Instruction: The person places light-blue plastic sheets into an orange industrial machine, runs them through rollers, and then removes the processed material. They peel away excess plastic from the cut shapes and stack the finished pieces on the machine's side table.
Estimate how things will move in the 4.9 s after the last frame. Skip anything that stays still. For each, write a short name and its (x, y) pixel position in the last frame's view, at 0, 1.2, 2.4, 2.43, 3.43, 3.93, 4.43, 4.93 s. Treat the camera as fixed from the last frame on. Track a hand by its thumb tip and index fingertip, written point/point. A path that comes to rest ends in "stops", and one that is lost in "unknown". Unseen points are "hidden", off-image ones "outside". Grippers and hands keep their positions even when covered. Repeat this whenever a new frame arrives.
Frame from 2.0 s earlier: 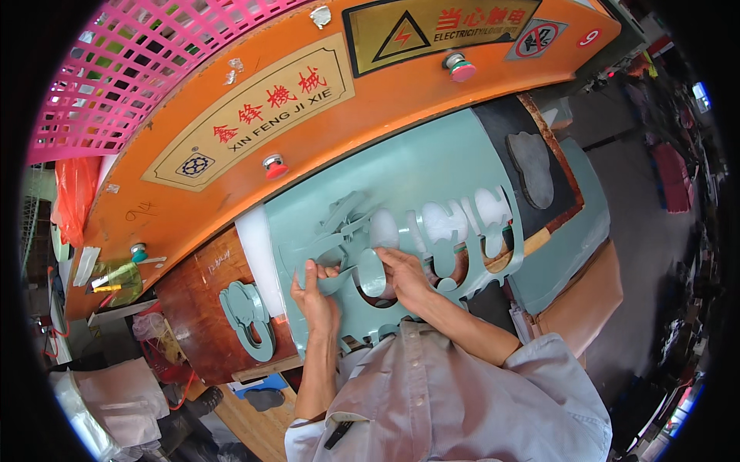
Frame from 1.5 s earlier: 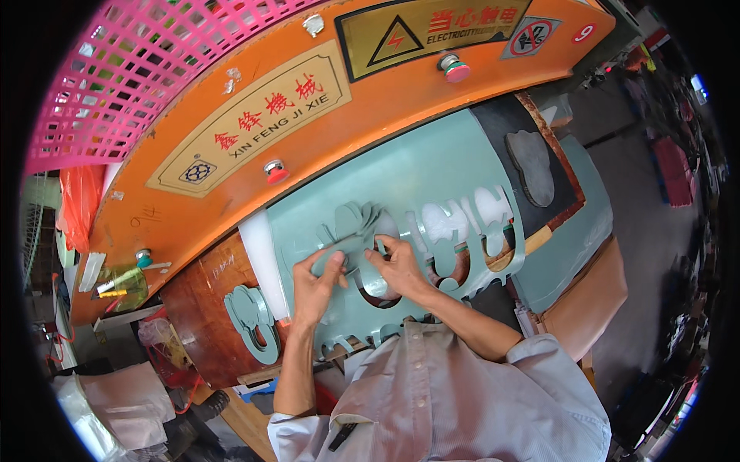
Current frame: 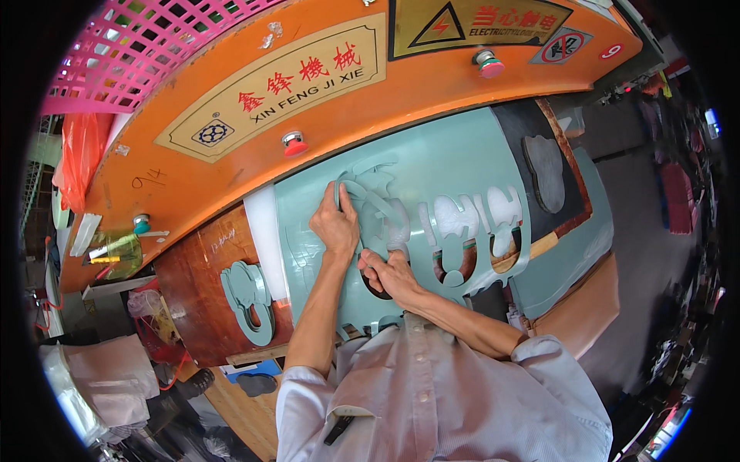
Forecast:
large light-blue plastic sheet: (402, 208) (406, 208) (404, 197) (404, 197) (404, 197) (404, 197) (404, 197) (404, 187)
bunch of light-blue cut pieces: (364, 199) (339, 243) (378, 247) (378, 247) (381, 256) (387, 246) (388, 250) (395, 246)
left hand: (341, 187)/(333, 183) (330, 267)/(320, 253) (390, 279)/(381, 254) (377, 267)/(368, 243) (354, 212)/(351, 213) (367, 225)/(363, 211) (378, 229)/(374, 221) (383, 240)/(379, 231)
right hand: (360, 248)/(361, 267) (370, 246)/(369, 235) (367, 226)/(373, 204) (367, 225)/(372, 205) (381, 234)/(382, 220) (382, 219)/(378, 207) (377, 222)/(370, 214) (332, 192)/(336, 185)

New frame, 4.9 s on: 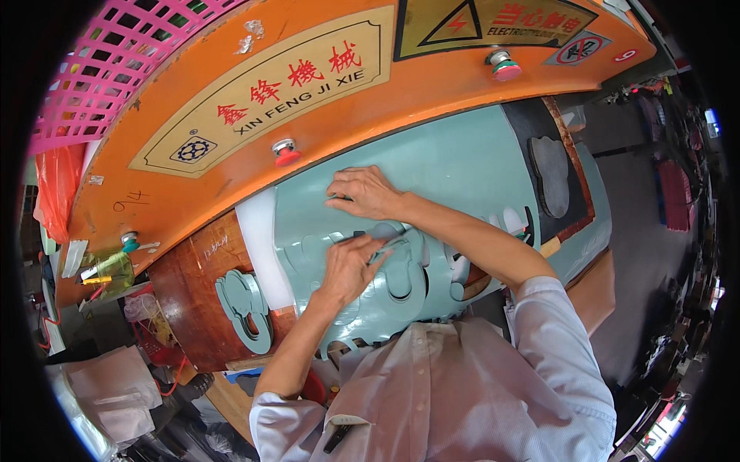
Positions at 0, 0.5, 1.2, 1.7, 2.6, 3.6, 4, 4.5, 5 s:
large light-blue plastic sheet: (407, 189) (409, 192) (404, 191) (407, 194) (405, 210) (411, 208) stops
bunch of light-blue cut pieces: (399, 261) (403, 271) (401, 298) (405, 334) (370, 325) (364, 262) (350, 242) (354, 210) (350, 203)
left hand: (386, 255)/(382, 245) (378, 285)/(390, 268) (399, 288)/(394, 282) (400, 324)/(394, 319) (339, 308)/(352, 304) (369, 309)/(361, 274) (346, 253)/(345, 245) (327, 189)/(332, 205) (324, 186)/(329, 201)
right hand: (331, 201)/(336, 193) (332, 199)/(339, 192) (326, 210)/(334, 194) (330, 213)/(341, 199) (332, 217)/(340, 206) (383, 274)/(372, 284) (376, 275)/(370, 278) (368, 278)/(367, 283) (367, 290)/(363, 289)

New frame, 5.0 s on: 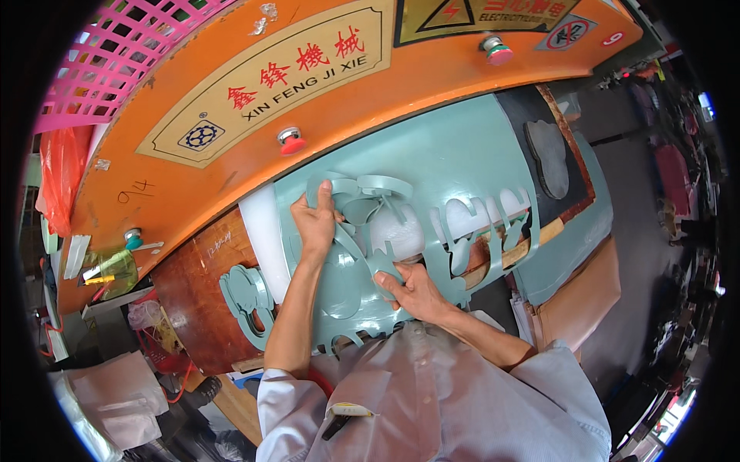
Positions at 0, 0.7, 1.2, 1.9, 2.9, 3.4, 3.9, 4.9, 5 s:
large light-blue plastic sheet: (416, 192) (411, 200) (407, 200) (402, 201) (387, 207) (405, 206) (384, 218) (348, 243) (348, 243)
bunch of light-blue cut pieces: (353, 193) (353, 179) (319, 195) (309, 248) (303, 258) (241, 224) (174, 283) (235, 335) (233, 335)
left hand: (326, 177)/(331, 193) (314, 175)/(322, 189) (302, 196)/(307, 209) (318, 299)/(318, 264) (303, 284)/(306, 273) (192, 227)/(212, 244) (170, 283)/(173, 272) (260, 375)/(248, 357) (255, 375)/(242, 357)
right hand: (375, 276)/(371, 277) (394, 280)/(390, 283) (398, 272)/(405, 253) (372, 305)/(377, 294) (335, 302)/(343, 300) (359, 294)/(371, 299) (311, 299)/(303, 246) (264, 325)/(241, 315) (262, 328)/(239, 318)

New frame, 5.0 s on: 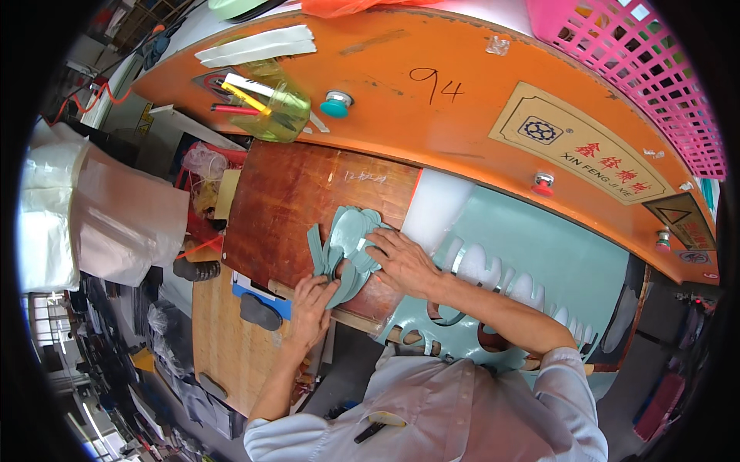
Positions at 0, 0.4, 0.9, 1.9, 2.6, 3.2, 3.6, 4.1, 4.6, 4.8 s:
bunch of light-blue cut pieces: (346, 256) (353, 253) (352, 252) (360, 247) (357, 247) (364, 241) stops
stack of light-blue cut pieces: (351, 262) (351, 262) (353, 262) (361, 255) (358, 255) (364, 248) stops
left hand: (327, 307)/(338, 283) (329, 304)/(331, 273) (336, 260)/(338, 252) (339, 246)/(332, 232) (343, 232)/(335, 224) (377, 270)/(342, 227) (378, 261)/(341, 221) (377, 263)/(342, 222) (382, 266)/(344, 223) (385, 264)/(350, 222)
right hand: (381, 273)/(369, 248) (366, 281)/(352, 264) (372, 285)/(357, 268) (381, 267)/(384, 228) (370, 232)/(375, 213) (377, 235)/(384, 218) (383, 227)/(394, 218) (383, 228)/(390, 221) (367, 227)/(371, 212) (370, 228)/(372, 212)

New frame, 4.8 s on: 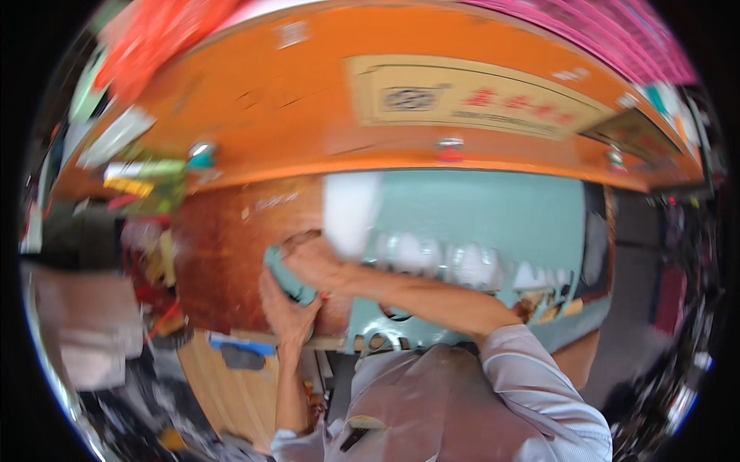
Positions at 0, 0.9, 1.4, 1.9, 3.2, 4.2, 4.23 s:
large light-blue plastic sheet: (468, 243) (480, 227) (476, 216) (504, 218) stops
bunch of light-blue cut pieces: (289, 275) (294, 292) stops
stack of light-blue cut pieces: (290, 280) (294, 296) stops
gray sole-shaped pad: (593, 248) (593, 248) (593, 248) (604, 227) (581, 227) hidden hidden
left hand: (317, 293)/(266, 265) (386, 275)/(370, 274) (386, 292)/(375, 298) (498, 231)/(481, 218) (572, 214)/(563, 184) (567, 203)/(562, 178) (569, 203)/(563, 178)
right hand: (289, 263)/(287, 245) (597, 262)/(589, 267) (596, 251)/(588, 257) (610, 256)/(625, 246) (663, 234)/(658, 233) (697, 192)/(693, 191) (698, 192)/(693, 191)

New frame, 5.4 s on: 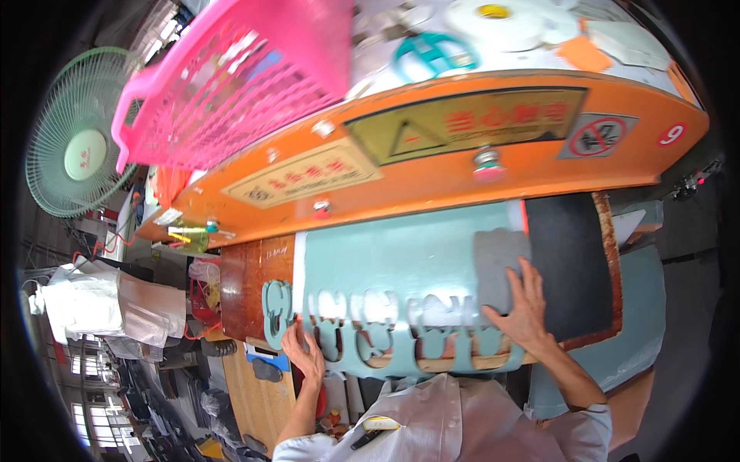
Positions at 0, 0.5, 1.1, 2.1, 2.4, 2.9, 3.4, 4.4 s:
large light-blue plastic sheet: (410, 283) (408, 288) (420, 292) (406, 242) (405, 235) (406, 246) (420, 289) (414, 267)
gray sole-shaped pad: (501, 268) (456, 274) (310, 256) hidden hidden hidden (309, 264) (329, 245)
reddish-brown wooden sliding tray: (410, 283) (410, 283) (411, 297) (404, 243) (406, 243) (408, 244) (410, 289) (409, 267)
left hand: (312, 332)/(299, 322) (299, 334)/(302, 336) (298, 345)/(298, 345) (287, 279)/(290, 283) (289, 271)/(291, 276) (292, 290)/(295, 296) (301, 345)/(304, 348) (295, 310)/(298, 316)
right hand: (488, 312)/(510, 273) (435, 310)/(448, 289) (298, 284)/(301, 268) (422, 203)/(427, 206) (393, 278)/(401, 272) (388, 303)/(395, 303) (300, 295)/(308, 275) (386, 237)/(394, 235)

